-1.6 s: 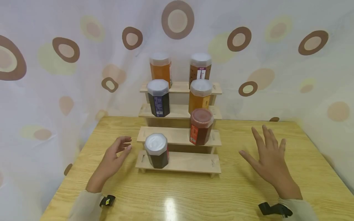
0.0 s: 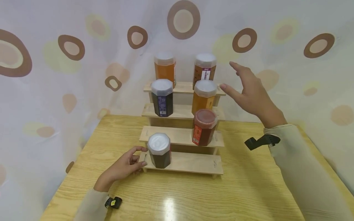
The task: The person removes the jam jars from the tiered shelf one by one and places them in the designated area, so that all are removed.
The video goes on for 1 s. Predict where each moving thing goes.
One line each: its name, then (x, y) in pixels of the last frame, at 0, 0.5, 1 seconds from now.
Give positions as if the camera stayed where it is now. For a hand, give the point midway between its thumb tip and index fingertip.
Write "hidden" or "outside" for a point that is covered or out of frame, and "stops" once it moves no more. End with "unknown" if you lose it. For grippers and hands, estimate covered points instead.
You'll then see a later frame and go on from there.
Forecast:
right hand: (227, 76) (219, 69) (209, 65)

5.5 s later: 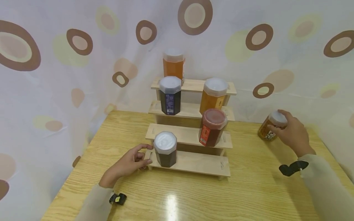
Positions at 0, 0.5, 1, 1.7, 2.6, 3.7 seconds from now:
right hand: (274, 117) (272, 118) (271, 118) (273, 115) (266, 81) (237, 57)

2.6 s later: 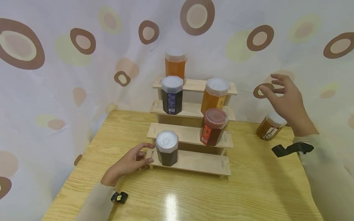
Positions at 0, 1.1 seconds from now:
right hand: (267, 82) (238, 58)

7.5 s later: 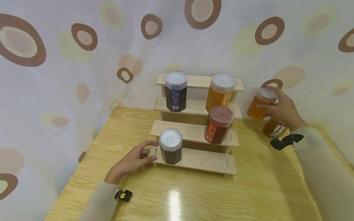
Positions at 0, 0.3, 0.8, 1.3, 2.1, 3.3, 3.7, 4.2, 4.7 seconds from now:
orange jam jar with white lid: (261, 104) (258, 110) (255, 114) (253, 117) stops
right hand: (260, 97) (258, 102) (255, 106) (252, 110) (254, 111) (259, 106) (258, 96) (251, 88) (243, 86)

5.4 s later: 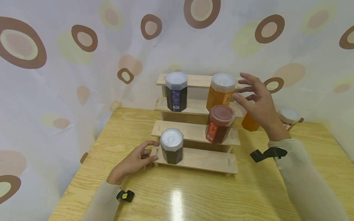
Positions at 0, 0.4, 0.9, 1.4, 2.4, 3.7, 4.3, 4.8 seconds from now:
golden yellow jam jar with white lid: (221, 92) (221, 92) (221, 92) (221, 92) (227, 93) (262, 101) (278, 111) (287, 123)
right hand: (239, 86) (232, 87) (225, 86) (221, 87) (226, 87) (264, 93) (280, 103) (289, 115)

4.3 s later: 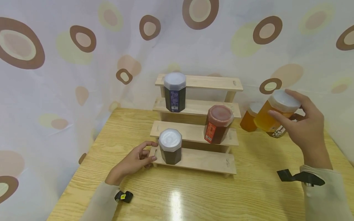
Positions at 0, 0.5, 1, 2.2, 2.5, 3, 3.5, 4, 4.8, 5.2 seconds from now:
golden yellow jam jar with white lid: (276, 111) (285, 123) (291, 133) (286, 142) (287, 143) (286, 142) stops
right hand: (278, 103) (287, 115) (293, 123) (288, 134) (289, 134) (288, 134) (289, 133) (289, 133) (287, 107) (265, 97)

